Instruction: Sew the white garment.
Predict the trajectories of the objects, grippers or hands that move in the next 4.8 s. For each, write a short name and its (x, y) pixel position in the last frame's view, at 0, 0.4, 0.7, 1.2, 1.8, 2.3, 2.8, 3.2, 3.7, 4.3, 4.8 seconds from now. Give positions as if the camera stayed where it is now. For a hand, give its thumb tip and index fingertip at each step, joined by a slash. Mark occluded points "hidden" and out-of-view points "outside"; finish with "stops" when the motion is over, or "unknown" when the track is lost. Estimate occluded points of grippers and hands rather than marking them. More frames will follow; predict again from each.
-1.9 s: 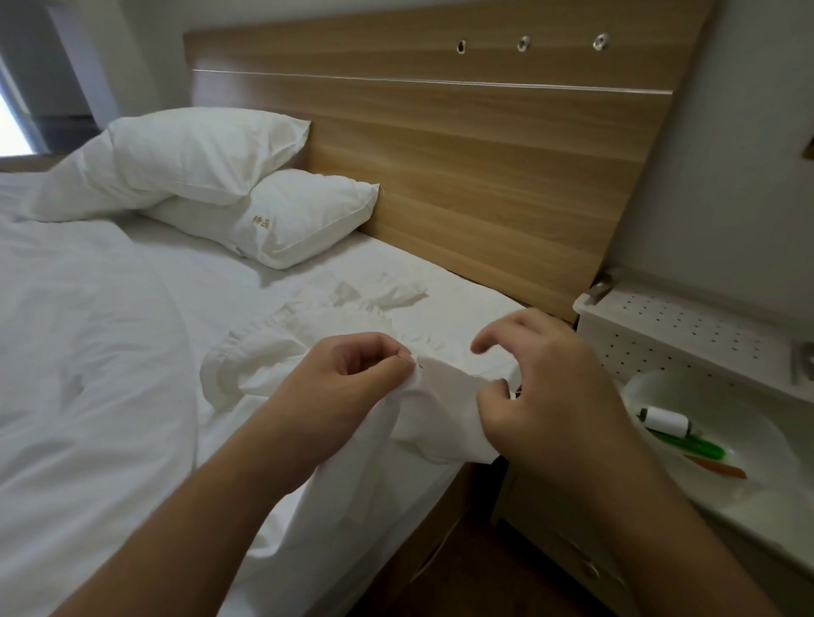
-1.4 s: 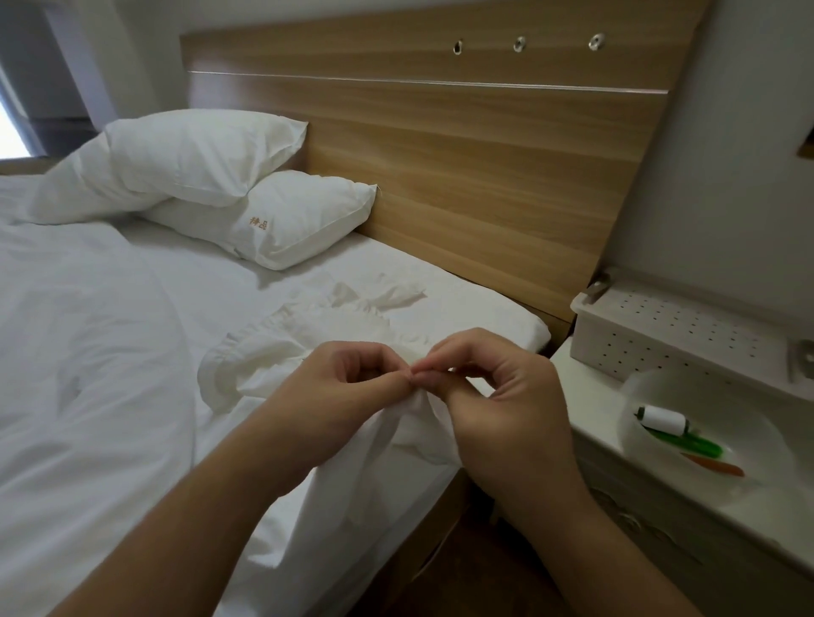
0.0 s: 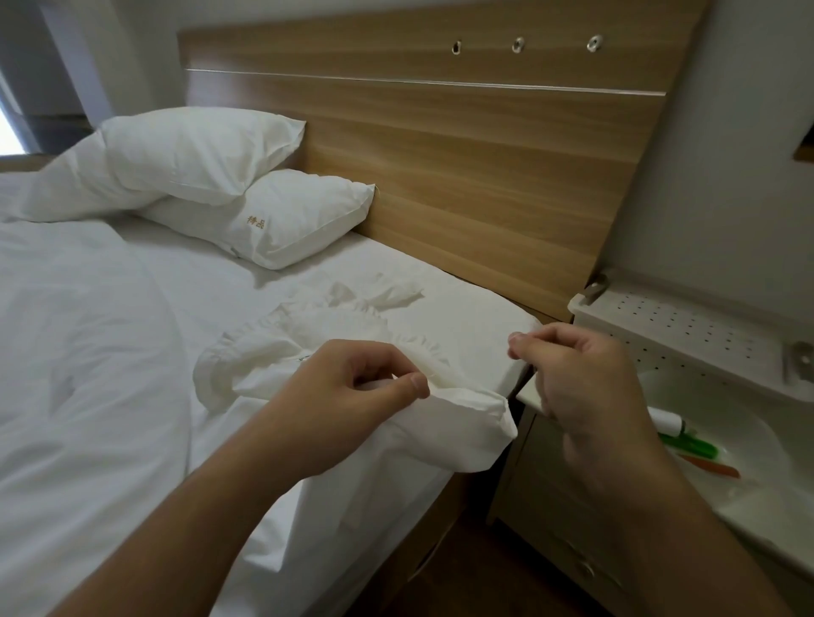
sewing needle with white thread: hidden hidden hidden hidden hidden (545, 366) (459, 375) (482, 362) (483, 362) (490, 357) (489, 349)
left hand: (427, 376)/(430, 391) (422, 378)/(431, 395) (417, 380)/(424, 399) (417, 379)/(424, 398) (414, 376)/(421, 396) (386, 361)/(416, 353) (404, 376)/(424, 344) (414, 381)/(424, 368) (417, 384)/(418, 390) (412, 377)/(407, 390) (411, 370)/(423, 382)
right hand: (513, 337)/(508, 350) (436, 386)/(429, 368) (454, 366)/(462, 380) (434, 394)/(428, 378) (523, 347)/(517, 360) (553, 355)/(554, 378) (427, 367)/(415, 348) (445, 359)/(443, 372) (450, 355)/(445, 365) (457, 352)/(455, 361) (453, 360)/(460, 349)

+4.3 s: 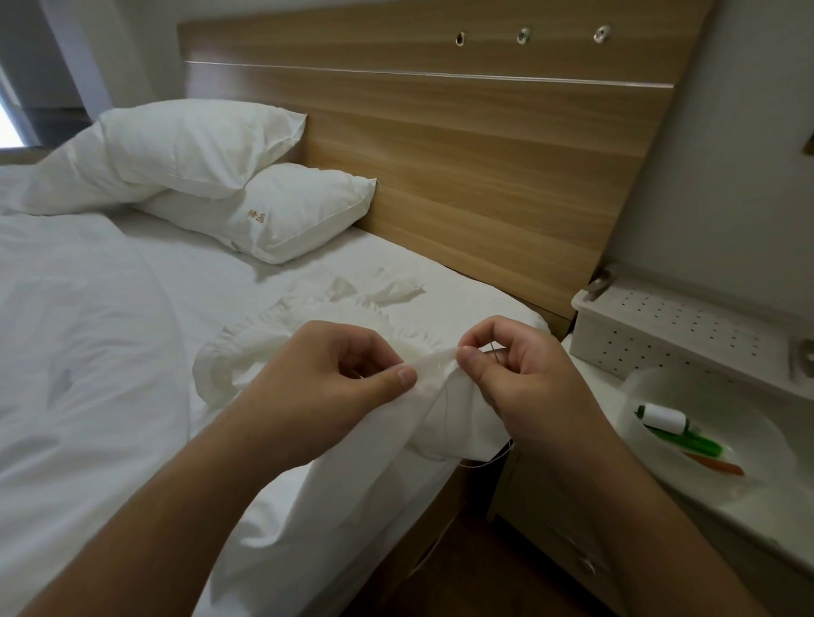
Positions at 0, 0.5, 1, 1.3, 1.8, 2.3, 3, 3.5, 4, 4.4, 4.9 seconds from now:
sewing needle with white thread: (493, 352) (493, 344) (472, 354) (459, 360) (436, 370) (435, 369) (469, 373) (449, 379) (486, 357) (429, 372) (429, 369)
left hand: (415, 372)/(409, 385) (414, 365)/(425, 378) (412, 360)/(426, 375) (412, 359)/(426, 374) (417, 360)/(433, 372) (418, 362)/(433, 376) (416, 365)/(432, 377) (417, 368)/(429, 383) (408, 358)/(420, 376) stops
right hand: (460, 347)/(458, 357) (456, 355)/(464, 345) (451, 362)/(460, 370) (482, 342)/(445, 341) (445, 373)/(454, 375) (445, 373)/(454, 377) (446, 381)/(422, 349) (443, 377)/(441, 382) (463, 364)/(450, 340) (435, 366)/(437, 380) (439, 367)/(443, 383)

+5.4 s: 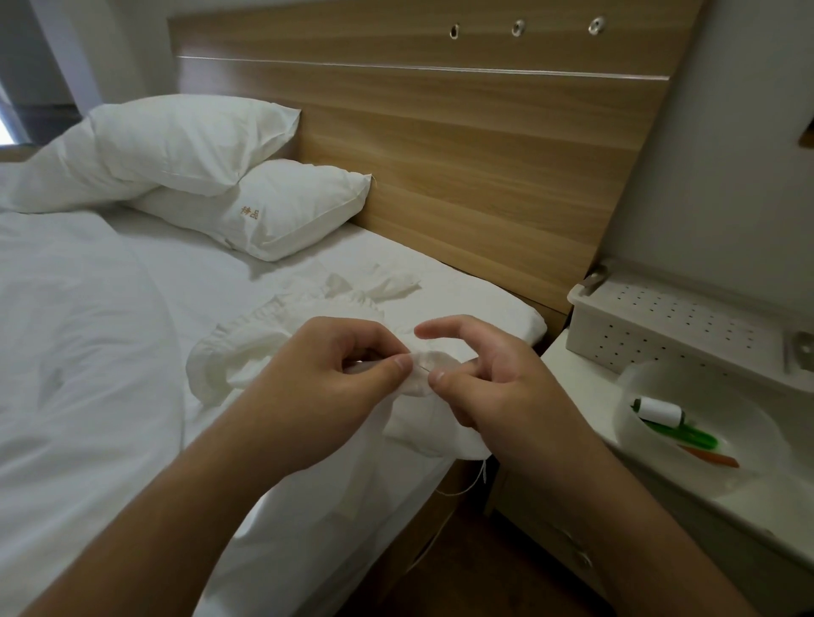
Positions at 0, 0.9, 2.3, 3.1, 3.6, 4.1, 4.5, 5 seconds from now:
sewing needle with white thread: (426, 370) (454, 366) (430, 381) (439, 385) (433, 377) (443, 368) (436, 372) (409, 359)
left hand: (406, 356)/(419, 371) (411, 365)/(418, 383) (407, 368)/(414, 387) (420, 379)/(416, 399) (428, 371)/(421, 388) (423, 369)/(429, 382) (421, 364)/(427, 385) (417, 355)/(425, 382)
right hand: (432, 367)/(417, 332) (430, 368)/(434, 378) (437, 387)/(436, 397) (443, 398)/(441, 405) (432, 384)/(426, 392) (446, 361)/(434, 359) (443, 376)/(438, 354) (419, 372)/(415, 341)

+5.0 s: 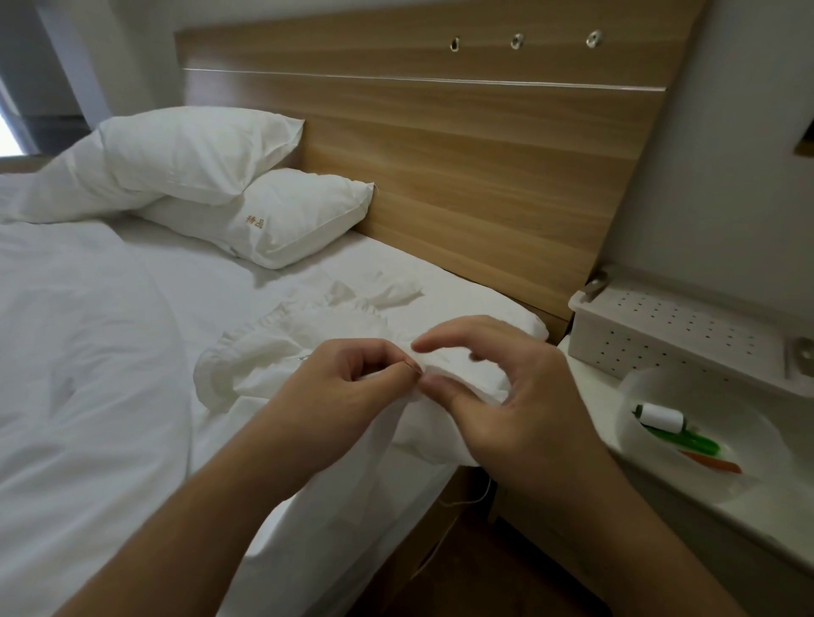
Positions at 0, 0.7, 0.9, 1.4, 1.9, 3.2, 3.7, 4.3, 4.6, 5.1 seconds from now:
sewing needle with white thread: (413, 368) (448, 362) (538, 290) (474, 378) (535, 334) hidden hidden (481, 395) (460, 392) (463, 369)
left hand: (420, 363)/(429, 390) (406, 380)/(411, 403) (394, 379)/(402, 401) (411, 374)/(416, 383) (418, 374)/(423, 399) (409, 375)/(417, 398) (397, 366)/(405, 388) (394, 373)/(422, 345) (393, 366)/(416, 345) (403, 376)/(428, 351)
right hand: (423, 380)/(419, 350) (469, 343)/(460, 343) (517, 309)/(506, 310) (430, 385)/(447, 389) (503, 359)/(499, 327) (475, 357)/(479, 374) (526, 340)/(519, 364) (428, 378)/(430, 373) (419, 383)/(431, 389) (432, 363)/(410, 357)

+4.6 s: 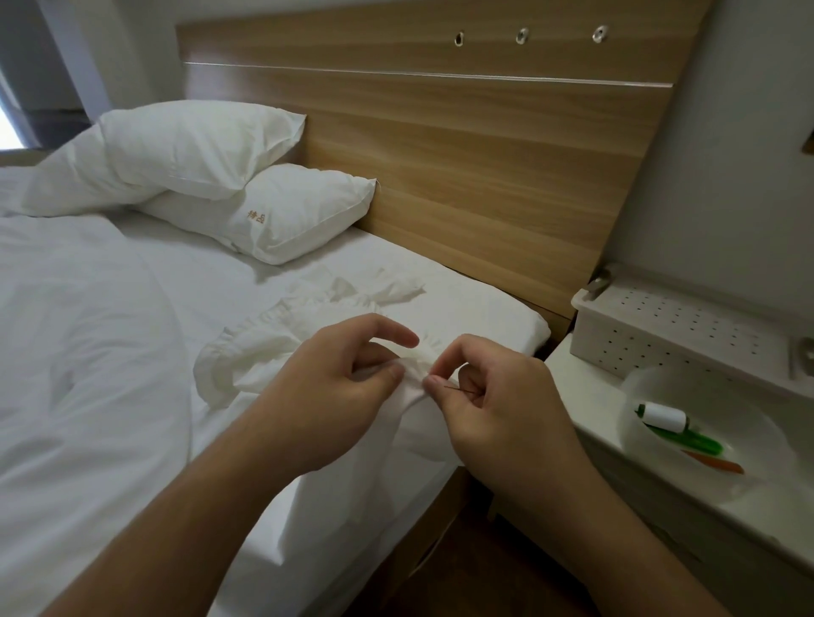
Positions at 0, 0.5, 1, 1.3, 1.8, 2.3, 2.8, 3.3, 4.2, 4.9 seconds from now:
sewing needle with white thread: (463, 389) (466, 366) (461, 368) (467, 371) (448, 370) (427, 370) (422, 373) (457, 376) stops
left hand: (395, 363)/(418, 342) (406, 373)/(431, 348) (411, 381)/(432, 353) (409, 376)/(429, 355) (414, 368)/(422, 382) (402, 366)/(423, 376) (403, 368)/(424, 379) (410, 372)/(424, 390) (408, 368)/(411, 385) (409, 372)/(413, 392)
right hand: (421, 380)/(433, 386) (434, 359)/(413, 353) (431, 368)/(410, 364) (434, 371)/(434, 381) (468, 340)/(446, 359) (435, 369)/(443, 378) (430, 374)/(440, 382) (436, 382)/(415, 361) (434, 378)/(434, 393) (426, 378)/(425, 390)

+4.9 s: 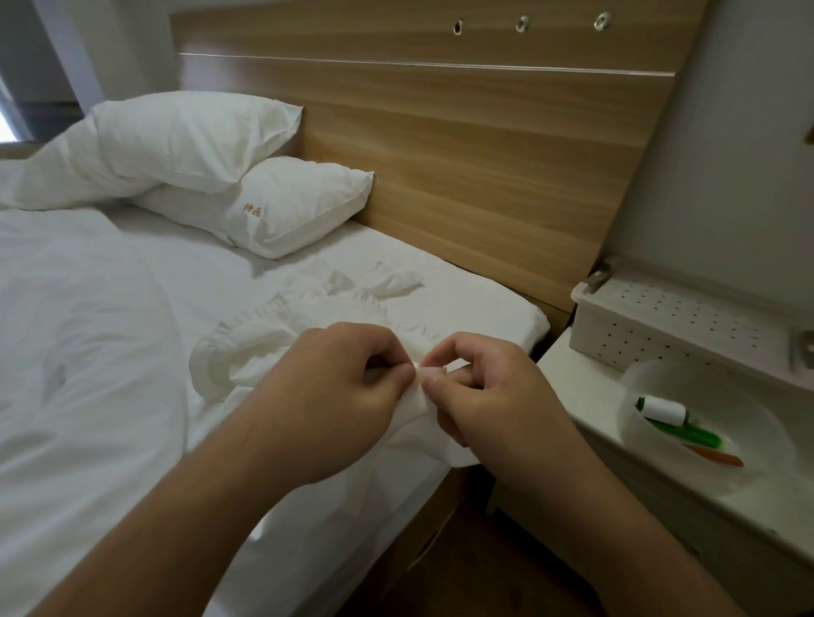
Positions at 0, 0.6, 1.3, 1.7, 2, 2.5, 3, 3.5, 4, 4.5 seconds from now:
white ruffled garment: (404, 426) (395, 430) (389, 429) (382, 429) (388, 431) (376, 413) (375, 411) (376, 413) (380, 413) (385, 425)
sewing needle with white thread: (455, 369) (426, 375) (432, 377) (449, 367) (452, 365) (431, 362) (430, 353) (425, 358) (396, 344) (417, 367)
left hand: (406, 365)/(411, 385) (410, 371)/(410, 388) (412, 375)/(412, 394) (422, 371)/(415, 386) (428, 374)/(426, 391) (410, 359)/(417, 377) (410, 353)/(422, 374) (410, 357)/(421, 378) (396, 350)/(409, 378) (422, 375)/(415, 396)
right hand: (425, 371)/(423, 383) (430, 382)/(428, 397) (433, 390)/(431, 402) (436, 381)/(424, 386) (428, 380)/(410, 350) (448, 365)/(439, 347) (441, 363)/(434, 340) (450, 363)/(438, 339) (434, 357)/(425, 345) (427, 362)/(422, 363)

